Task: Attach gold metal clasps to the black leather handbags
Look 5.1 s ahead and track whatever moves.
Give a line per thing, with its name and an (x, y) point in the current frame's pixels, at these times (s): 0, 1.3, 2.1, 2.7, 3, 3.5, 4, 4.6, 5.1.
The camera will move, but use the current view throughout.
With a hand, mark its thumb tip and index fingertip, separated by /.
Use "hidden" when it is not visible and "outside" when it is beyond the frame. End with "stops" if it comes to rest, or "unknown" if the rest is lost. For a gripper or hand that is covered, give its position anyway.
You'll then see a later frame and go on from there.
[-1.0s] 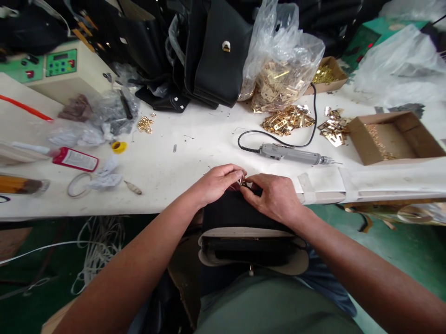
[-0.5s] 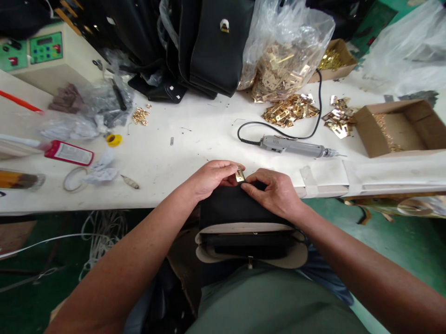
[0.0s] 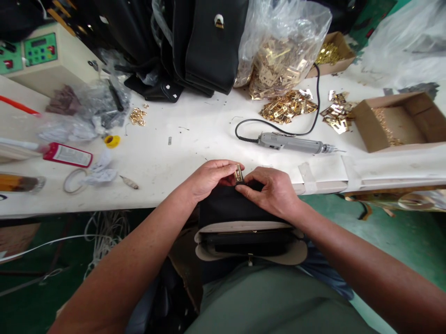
black leather handbag: (247, 225) (248, 227) (247, 228) (246, 227) (246, 227) (247, 226) (249, 226) (245, 219) (245, 213)
gold metal clasp: (239, 175) (239, 173) (238, 174) (239, 174) (238, 172) (238, 171) (239, 168) stops
left hand: (241, 168)/(244, 169) (244, 172)/(242, 171) (241, 174)/(242, 171) (241, 176)/(242, 172) (241, 175)/(243, 170) (241, 174)/(244, 168) (244, 170)/(244, 161) (236, 169)/(236, 158) (239, 175)/(239, 169)
right hand: (239, 187)/(244, 186) (247, 182)/(248, 187) (245, 182)/(247, 186) (245, 183)/(246, 187) (243, 183)/(245, 186) (240, 181)/(246, 186) (248, 187)/(252, 185) (252, 185)/(256, 175) (387, 128)/(379, 133)

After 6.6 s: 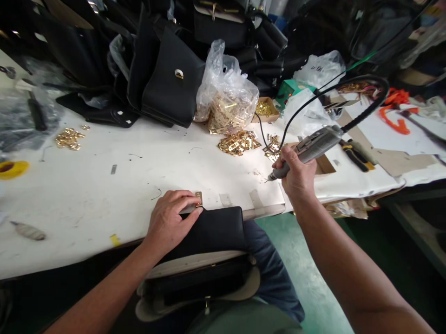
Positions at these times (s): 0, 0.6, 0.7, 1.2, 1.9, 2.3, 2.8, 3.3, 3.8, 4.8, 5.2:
gray electric screwdriver: (307, 152) (299, 152) (300, 152) (261, 151) (220, 160) (221, 161) (219, 164) (219, 161) (214, 169) (208, 171) (208, 171)
left hand: (197, 206)/(200, 203) (198, 207)/(200, 208) (198, 207)/(200, 208) (202, 210)/(200, 207) (198, 206)/(197, 208) (199, 206)/(198, 207) (199, 206)/(198, 208) (201, 210)/(196, 200) (204, 213)/(202, 202) (204, 209)/(200, 204) (203, 208)/(201, 205)
right hand: (284, 146)/(289, 157) (277, 147)/(281, 158) (277, 147)/(282, 158) (246, 143)/(248, 159) (204, 153)/(212, 169) (202, 154)/(212, 168) (200, 156)/(211, 171) (201, 155)/(211, 170) (193, 168)/(206, 181) (185, 174)/(201, 182) (185, 174)/(202, 184)

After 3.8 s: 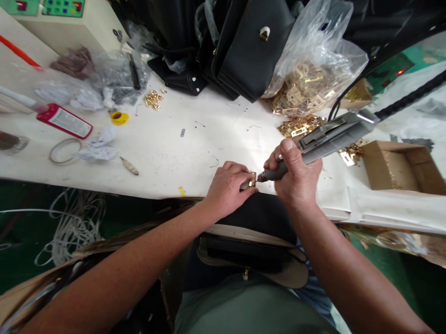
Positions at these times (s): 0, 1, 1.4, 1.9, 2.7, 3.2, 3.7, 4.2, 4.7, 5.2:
gray electric screwdriver: (321, 144) (321, 143) (322, 143) (323, 143) (323, 143) (324, 144) (323, 144) (316, 145) (304, 147) (298, 151)
right hand: (283, 140)/(285, 158) (277, 143)/(281, 158) (277, 143)/(283, 160) (280, 143)/(283, 163) (279, 142)/(283, 158) (280, 142)/(282, 158) (279, 143)/(283, 158) (271, 145)/(277, 160) (262, 149)/(269, 162) (253, 155)/(261, 166)

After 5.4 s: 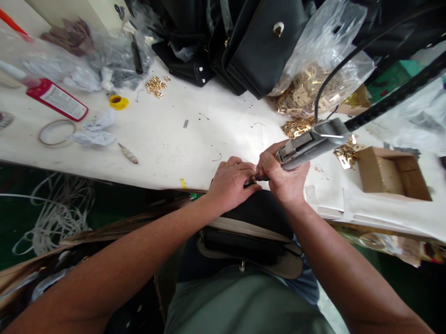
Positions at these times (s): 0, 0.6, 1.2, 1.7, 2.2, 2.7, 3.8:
black leather handbag: (247, 230) (248, 230) (249, 231) (249, 231) (267, 267) (279, 319) (299, 332)
gold metal clasp: (253, 177) (254, 177) (254, 176) (256, 173) (278, 233) outside outside
gray electric screwdriver: (302, 148) (301, 148) (332, 133) (277, 160) (289, 168) stops
left hand: (260, 188)/(256, 177) (259, 187)/(258, 176) (259, 187)/(257, 166) (255, 185)/(258, 170) (268, 226)/(282, 237) (279, 319)/outside (296, 333)/outside
right hand: (261, 154)/(267, 166) (255, 158)/(264, 164) (292, 135)/(284, 148) (277, 165)/(279, 151) (280, 225)/(272, 220) (306, 283)/(295, 269) (324, 291)/(318, 282)

